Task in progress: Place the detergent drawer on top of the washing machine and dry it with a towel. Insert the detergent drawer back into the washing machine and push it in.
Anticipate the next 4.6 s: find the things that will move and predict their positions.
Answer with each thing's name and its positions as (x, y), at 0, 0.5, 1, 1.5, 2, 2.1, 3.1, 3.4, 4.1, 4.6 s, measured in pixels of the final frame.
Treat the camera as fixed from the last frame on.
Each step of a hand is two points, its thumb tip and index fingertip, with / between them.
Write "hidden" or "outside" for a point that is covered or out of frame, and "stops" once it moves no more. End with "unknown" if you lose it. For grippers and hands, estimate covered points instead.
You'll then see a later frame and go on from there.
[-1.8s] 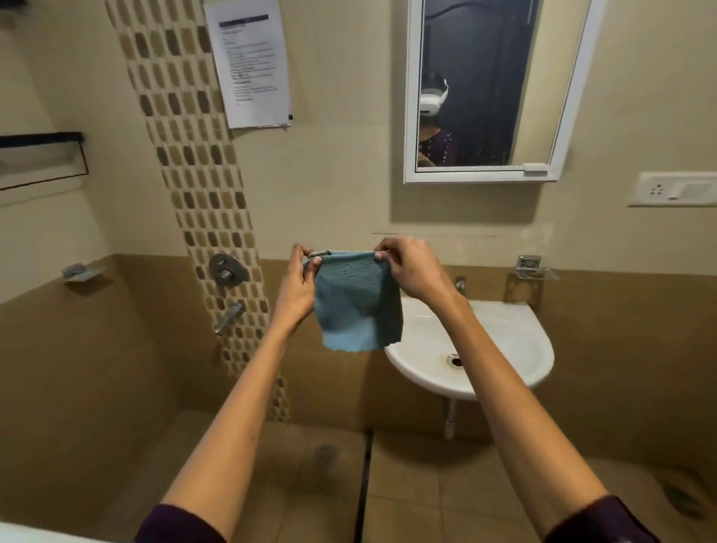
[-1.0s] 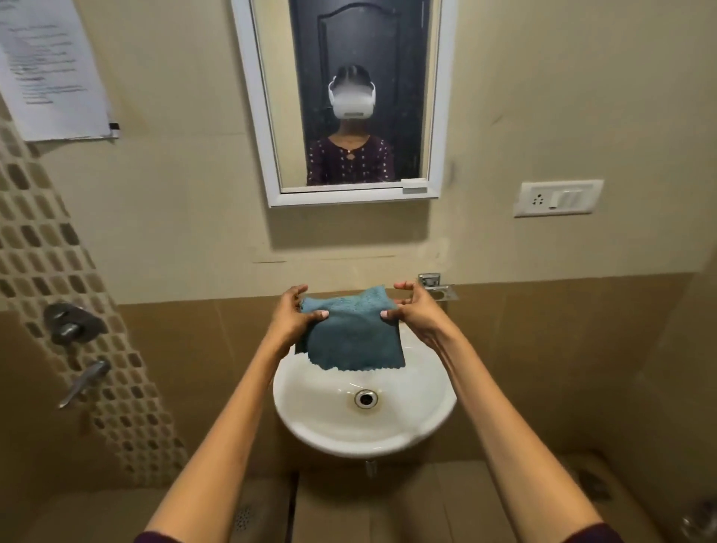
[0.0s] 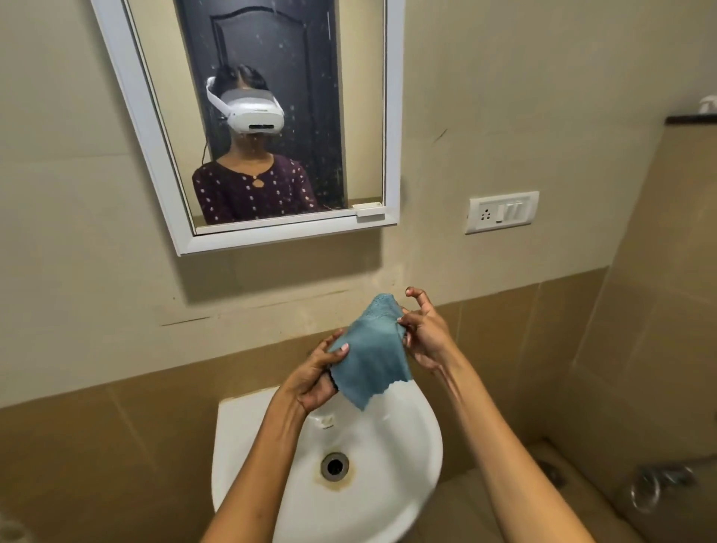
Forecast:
blue cloth: (371, 352) (394, 345) (415, 324) (398, 318) (396, 327) (397, 326) hidden hidden hidden hidden
left hand: (360, 348)/(355, 331) (380, 340)/(381, 318) (398, 315)/(397, 320) (384, 318)/(377, 315) (385, 326)/(364, 317) (382, 322)/(360, 310) unknown
right hand: (399, 320)/(402, 297) (412, 344)/(406, 330) (427, 306)/(433, 309) (409, 307)/(410, 303) (410, 315)/(413, 302) (412, 308)/(410, 295) unknown

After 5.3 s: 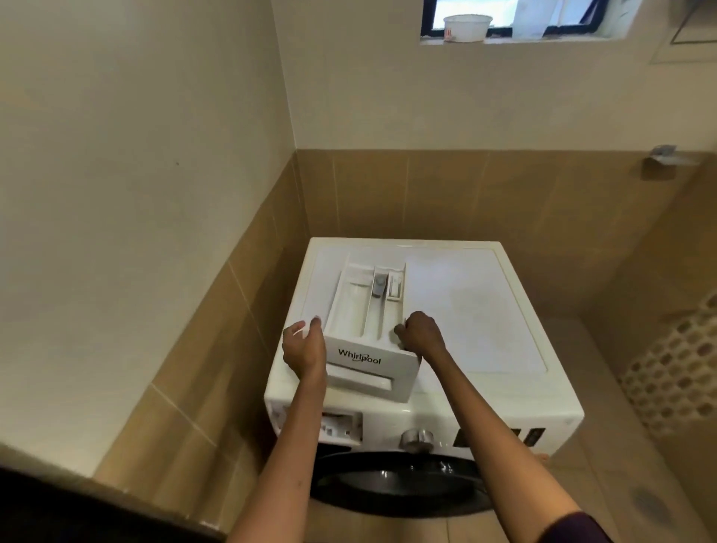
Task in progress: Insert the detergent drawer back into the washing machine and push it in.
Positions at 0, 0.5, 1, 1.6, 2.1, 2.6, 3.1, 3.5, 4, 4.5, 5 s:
white detergent drawer: (367, 325) (311, 435) outside (296, 519) (291, 511) (301, 502) (306, 501) (305, 486) (305, 469) (308, 422) (313, 423)
left hand: (318, 317)/(306, 324) (267, 446)/(241, 477) outside (248, 541)/outside (234, 536)/outside (255, 524)/(245, 534) (262, 527)/(261, 527) (247, 494)/(274, 485) (296, 487)/(304, 483) (295, 433)/(308, 431) (298, 419)/(309, 421)
right hand: (402, 327)/(412, 335) (356, 420)/(371, 437) (339, 535)/(340, 521) (332, 528)/(336, 521) (328, 513)/(332, 500) (337, 493)/(342, 479) outside/(348, 484) (334, 513)/(370, 445) (335, 509)/(362, 436) (344, 422)/(366, 368) (348, 373)/(342, 356)

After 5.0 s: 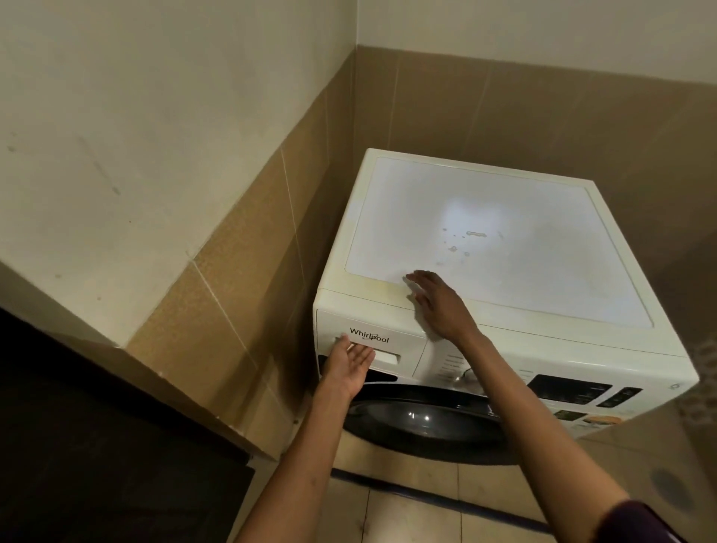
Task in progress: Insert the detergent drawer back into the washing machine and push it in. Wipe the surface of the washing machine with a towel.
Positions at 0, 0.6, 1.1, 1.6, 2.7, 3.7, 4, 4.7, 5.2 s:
white detergent drawer: (369, 341) (366, 367) (372, 341) (372, 346) (370, 340) (407, 365) hidden hidden hidden
left hand: (348, 336)/(356, 342) (346, 377)/(344, 369) (361, 333)/(361, 332) (357, 334)/(359, 332) (357, 332)/(356, 330) (688, 103)/(683, 114) outside outside outside
right hand: (414, 293)/(406, 274) (409, 293)/(403, 274) (408, 294)/(399, 275) (398, 302)/(401, 273) (393, 312)/(402, 273) outside outside outside outside

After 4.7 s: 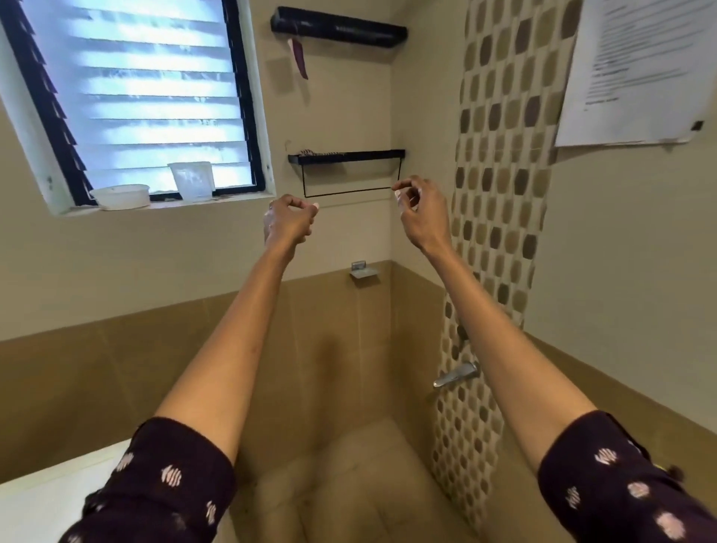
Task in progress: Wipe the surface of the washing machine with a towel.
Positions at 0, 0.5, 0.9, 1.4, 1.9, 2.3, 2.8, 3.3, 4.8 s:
red and white checkered towel: (319, 152) (319, 152) (319, 152) (323, 149) (305, 125) (269, 211) (242, 284) outside outside
left hand: (315, 199)/(310, 203) (305, 151)/(304, 157) (301, 138)/(295, 148) (305, 149)/(302, 150) (273, 102)/(271, 96) (255, 182)/(257, 179) (198, 238)/(206, 233) outside outside
right hand: (400, 190)/(395, 186) (353, 153)/(349, 155) (341, 140)/(342, 140) (333, 146)/(336, 146) (316, 100)/(323, 85) (282, 191)/(287, 177) (272, 258)/(287, 243) (82, 259)/(125, 196) outside

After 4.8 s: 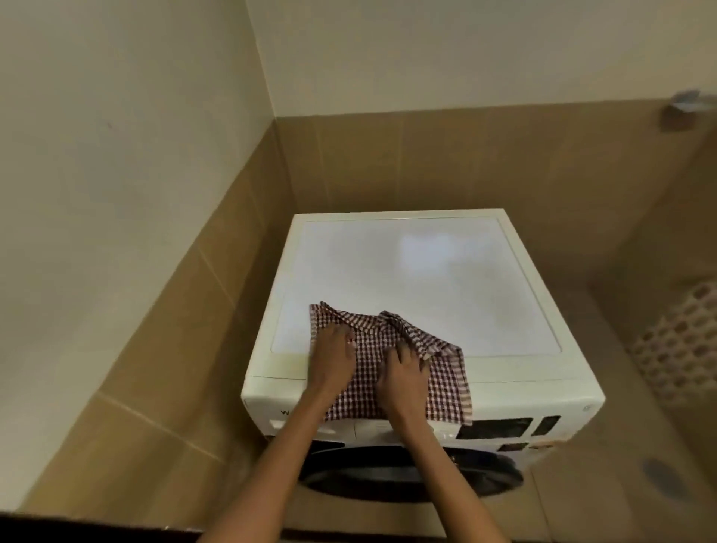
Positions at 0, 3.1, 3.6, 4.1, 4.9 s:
red and white checkered towel: (381, 364) hidden hidden (265, 415) (352, 366)
left hand: (348, 339)/(351, 329) (289, 360)/(294, 346) (289, 360)/(293, 346) (288, 357)/(291, 343) (253, 346)/(264, 336)

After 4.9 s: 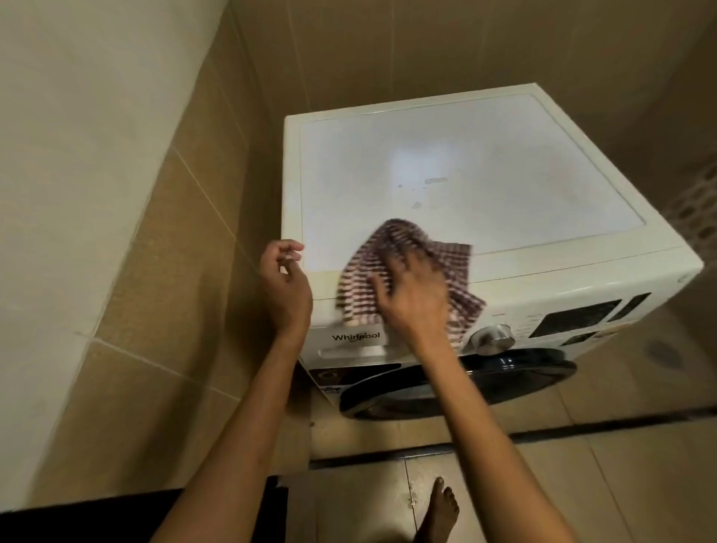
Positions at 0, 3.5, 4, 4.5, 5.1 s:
red and white checkered towel: (408, 274) (553, 278) (611, 278) (673, 279) (647, 239)
left hand: (286, 262)/(300, 246) (527, 248)/(520, 249) (575, 272)/(590, 273) (562, 257)/(583, 258) (639, 202)/(623, 197)
right hand: (371, 270)/(384, 247) (503, 298)/(498, 275) unknown

